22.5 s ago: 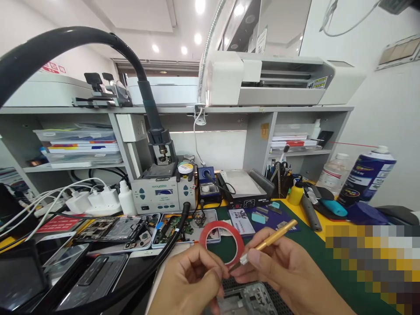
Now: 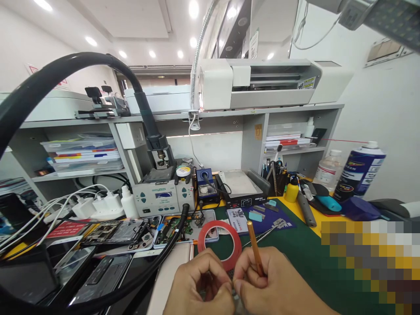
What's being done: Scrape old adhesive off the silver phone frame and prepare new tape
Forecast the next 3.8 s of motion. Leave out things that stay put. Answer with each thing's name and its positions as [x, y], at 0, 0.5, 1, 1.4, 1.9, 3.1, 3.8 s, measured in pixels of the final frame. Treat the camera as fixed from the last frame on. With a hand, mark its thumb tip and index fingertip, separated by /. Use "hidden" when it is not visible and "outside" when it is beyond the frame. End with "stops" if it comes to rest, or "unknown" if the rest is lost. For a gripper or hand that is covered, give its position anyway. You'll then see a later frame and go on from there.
gold-handled craft knife: [256, 251] [257, 243] [258, 241] [258, 241] [256, 242] [267, 246] [267, 241]
right hand: [238, 293]/[242, 290] [240, 282]/[241, 279] [236, 276]/[244, 279] [235, 274]/[244, 275] [232, 278]/[243, 280] [237, 279]/[246, 282] [241, 272]/[249, 282]

